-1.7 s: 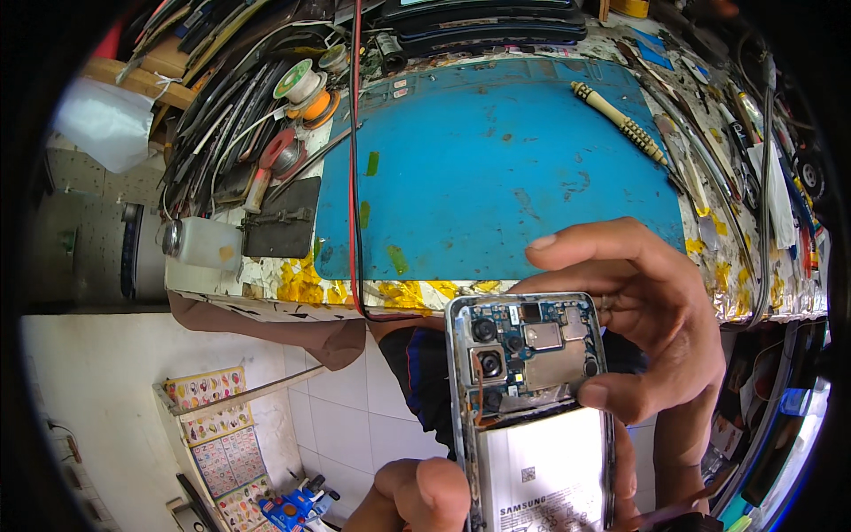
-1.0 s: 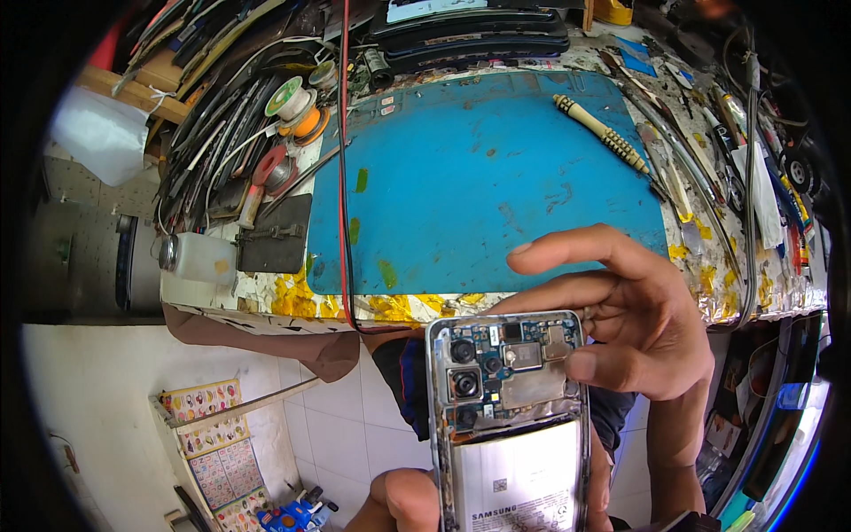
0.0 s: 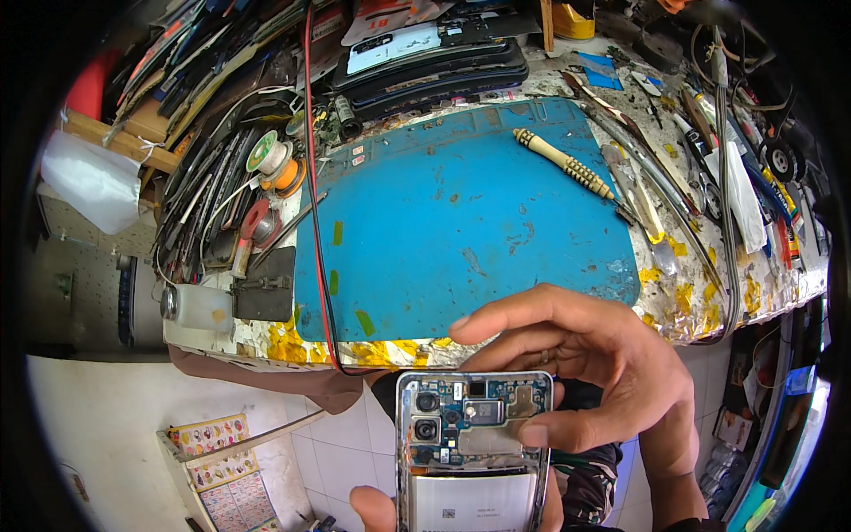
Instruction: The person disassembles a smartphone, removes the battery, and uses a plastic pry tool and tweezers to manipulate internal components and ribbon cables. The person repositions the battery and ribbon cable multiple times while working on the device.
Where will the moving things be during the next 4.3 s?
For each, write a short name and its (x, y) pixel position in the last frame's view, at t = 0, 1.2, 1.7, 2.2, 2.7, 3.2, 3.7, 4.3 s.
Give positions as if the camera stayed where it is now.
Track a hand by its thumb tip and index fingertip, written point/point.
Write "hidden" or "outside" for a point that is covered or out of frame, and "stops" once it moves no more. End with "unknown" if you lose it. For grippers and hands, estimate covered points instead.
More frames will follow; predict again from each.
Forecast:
opened Samsung smartphone: (473, 472) (500, 470) (504, 477) (490, 478) (495, 487) (498, 485) (499, 479) (483, 452)
left hand: (321, 474)/(525, 440) (347, 458)/(508, 396) (363, 481)/(520, 429) (354, 483)/(510, 432) (347, 478)/(505, 432) (360, 477)/(520, 437) (360, 475)/(517, 436) (358, 457)/(485, 416)
right hand: (522, 443)/(462, 318) (522, 477)/(455, 318) (509, 488)/(462, 347) (522, 480)/(459, 353) (515, 497)/(458, 359) (489, 506)/(436, 360) (499, 486)/(450, 354) (488, 479)/(491, 453)

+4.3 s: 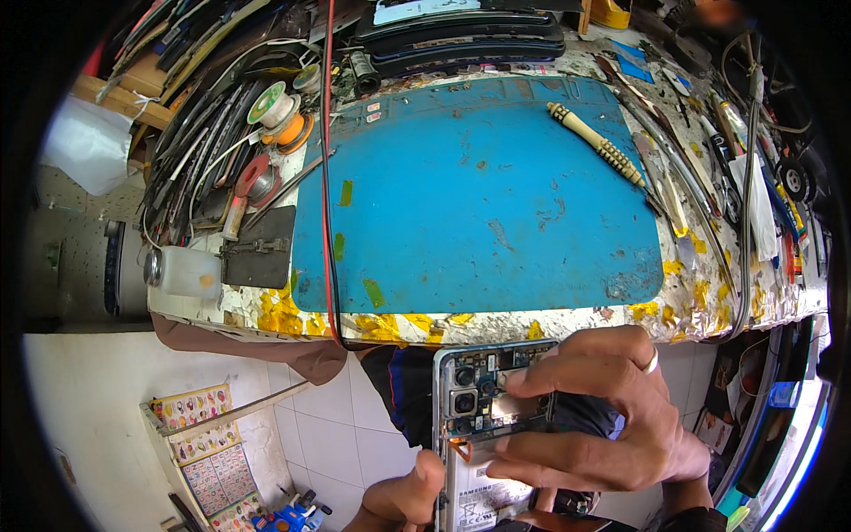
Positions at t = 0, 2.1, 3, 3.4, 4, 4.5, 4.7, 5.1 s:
opened Samsung smartphone: (495, 439) (475, 400) (477, 398) (470, 393) (440, 382) (489, 401) (496, 396) (503, 396)
left hand: (360, 443)/(490, 399) (551, 425)/(463, 487) (542, 407)/(457, 453) (535, 410)/(441, 441) (547, 374)/(436, 335) (512, 403)/(448, 414) (504, 429)/(455, 431) (489, 441)/(470, 434)
right hand: (501, 469)/(510, 442) (514, 474)/(516, 453) (520, 455)/(533, 433) (499, 466)/(524, 427) (544, 488)/(596, 448) (518, 447)/(505, 458) stops

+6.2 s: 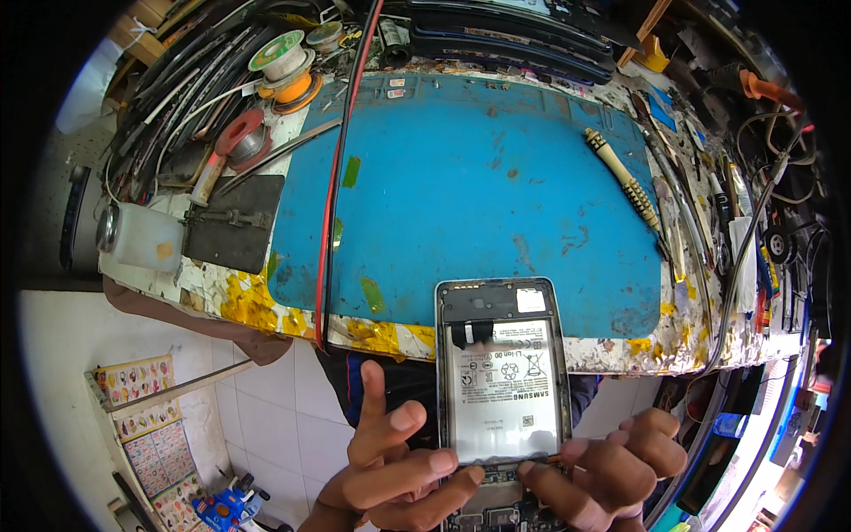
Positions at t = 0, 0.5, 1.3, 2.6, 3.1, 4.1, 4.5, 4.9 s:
opened Samsung smartphone: (503, 412) (502, 409) (503, 409) (503, 396) (501, 395) (404, 370) (469, 444) (508, 481)
left hand: (469, 454)/(472, 489) (461, 447)/(458, 478) (465, 446)/(467, 472) (458, 438)/(455, 464) (456, 434)/(456, 460) (357, 432)/(369, 256) (501, 484)/(512, 384) (493, 506)/(524, 447)
right hand: (511, 469)/(512, 474) (519, 468)/(517, 476) (521, 455)/(511, 466) (505, 464)/(513, 456) (520, 456)/(523, 452) (448, 453)/(430, 436) (656, 457)/(644, 372) (544, 478)/(548, 440)

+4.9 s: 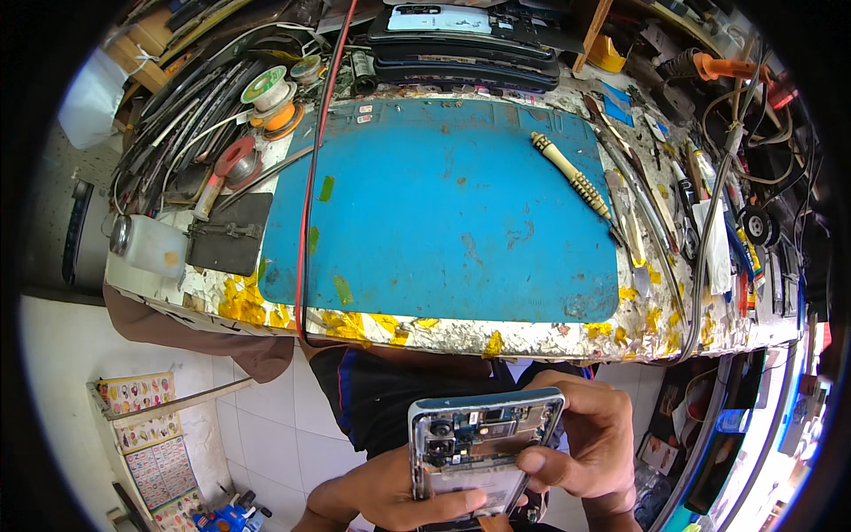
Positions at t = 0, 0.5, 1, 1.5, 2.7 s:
left hand: (465, 494)/(498, 439) (455, 494)/(479, 434) (450, 497)/(472, 435) (451, 505)/(469, 444) (452, 510)/(472, 448)
right hand: (507, 462)/(509, 423) (498, 461)/(510, 430) (499, 488)/(502, 440) (486, 484)/(498, 433) (473, 483)/(475, 423)

